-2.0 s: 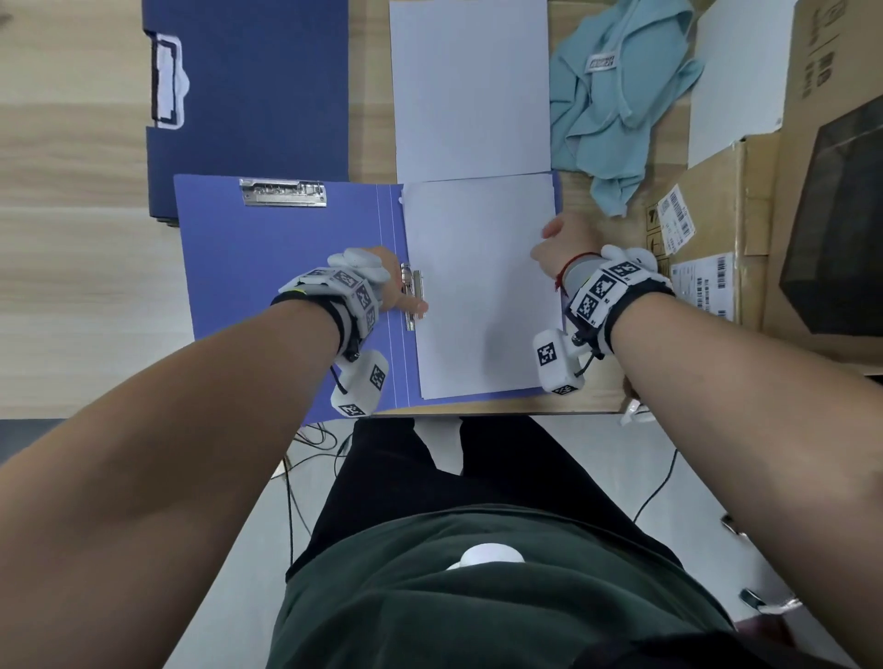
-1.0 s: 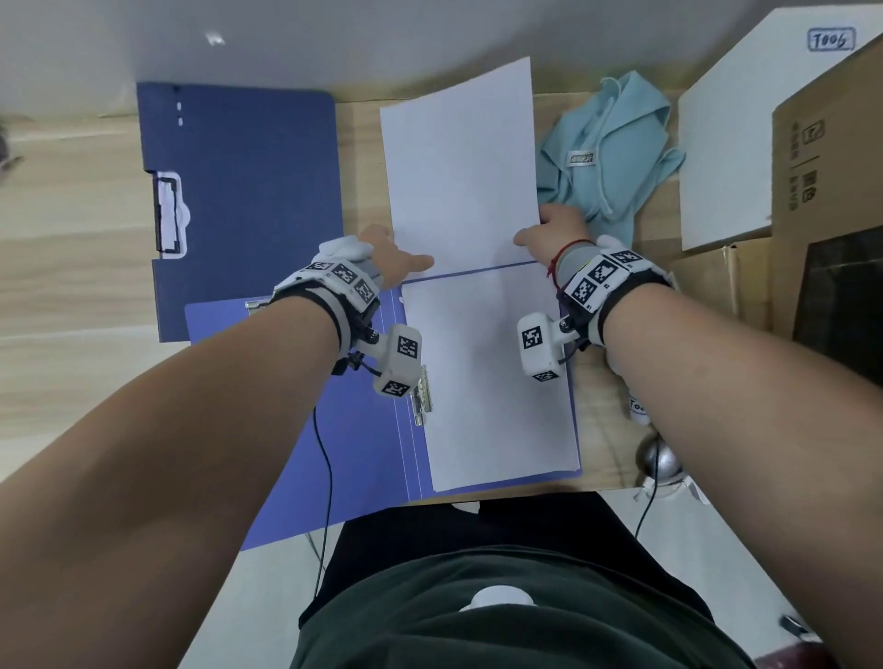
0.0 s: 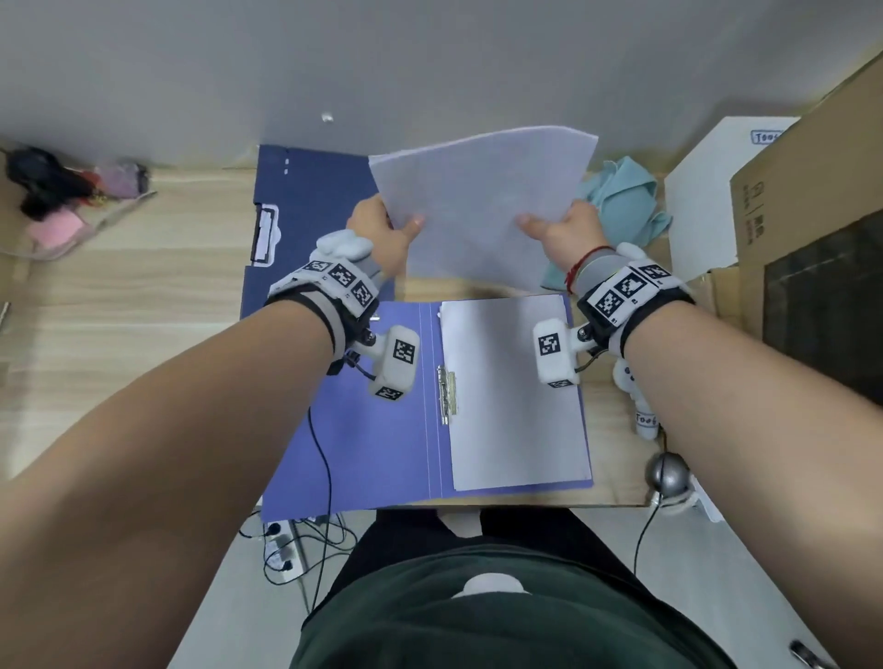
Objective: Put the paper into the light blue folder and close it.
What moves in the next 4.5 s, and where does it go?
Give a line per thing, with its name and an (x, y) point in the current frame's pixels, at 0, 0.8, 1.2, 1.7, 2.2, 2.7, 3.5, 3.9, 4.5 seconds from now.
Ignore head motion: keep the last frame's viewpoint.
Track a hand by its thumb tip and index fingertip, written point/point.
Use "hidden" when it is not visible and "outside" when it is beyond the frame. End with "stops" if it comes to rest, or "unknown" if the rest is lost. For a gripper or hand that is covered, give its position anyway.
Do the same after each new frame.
stack of white paper: (477, 207) (342, 414) (341, 410) (336, 407) (337, 407) (343, 401) (355, 394) stops
left hand: (415, 214)/(408, 210) (307, 373)/(288, 383) (297, 364)/(284, 391) (300, 363)/(289, 386) (300, 363)/(291, 388) (297, 360)/(293, 378) (307, 350)/(295, 379) (307, 348)/(289, 378) (310, 346)/(300, 370)
right hand: (513, 213)/(522, 209) (397, 326)/(393, 326) (327, 294)/(341, 303) (321, 296)/(339, 304) (309, 301)/(339, 302) (343, 302)/(345, 293) (392, 299)/(382, 296) (372, 298)/(366, 292) (325, 293)/(333, 290)

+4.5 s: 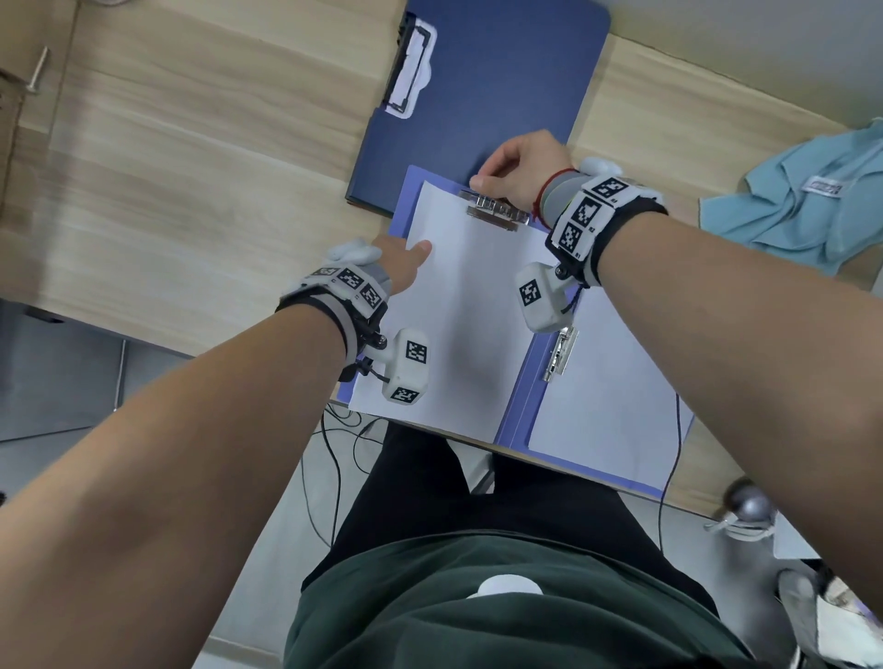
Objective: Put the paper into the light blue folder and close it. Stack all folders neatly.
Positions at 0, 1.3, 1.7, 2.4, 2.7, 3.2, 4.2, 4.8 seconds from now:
stack of white paper: (458, 312) (469, 330) hidden hidden hidden hidden hidden hidden
light blue folder: (538, 356) (534, 376) (617, 368) (620, 377) (611, 372) (569, 229) (490, 116) (498, 151)
stack of folders with dark blue cover: (483, 94) (483, 94) (483, 94) (483, 94) (483, 94) (483, 94) (483, 94) (417, 3)
left hand: (425, 240)/(399, 261) (455, 245)/(439, 237) (714, 268)/(646, 279) (629, 336)/(567, 317) (614, 308)/(566, 303) (569, 126)/(515, 145) (479, 68)/(396, 69) (477, 82)/(422, 113)
right hand: (473, 180)/(482, 180) (471, 154)/(503, 192) (693, 221)/(684, 231) (737, 348)/(747, 348) (718, 341)/(730, 341) (671, 239)/(660, 227) (556, 86)/(567, 110) (550, 105)/(562, 117)

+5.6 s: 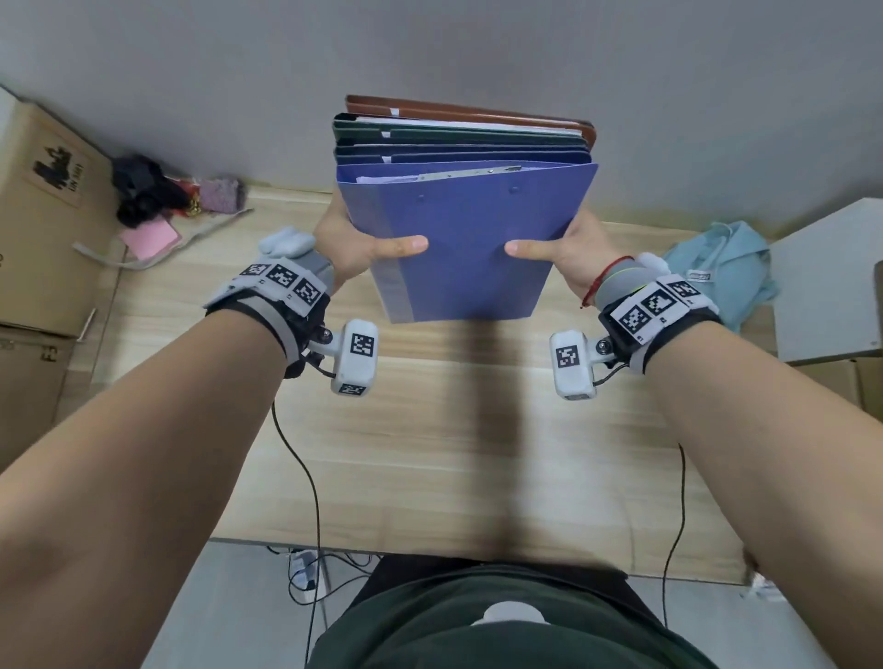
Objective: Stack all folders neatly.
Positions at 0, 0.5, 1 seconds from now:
light blue folder: (464, 241) (466, 256) (442, 242)
stack of folders with dark blue cover: (464, 137) (469, 164) (438, 123)
left hand: (426, 241)/(388, 189) (417, 279)/(389, 230) (397, 276)/(376, 255)
right hand: (504, 249)/(520, 204) (508, 275)/(518, 241) (491, 282)/(496, 260)

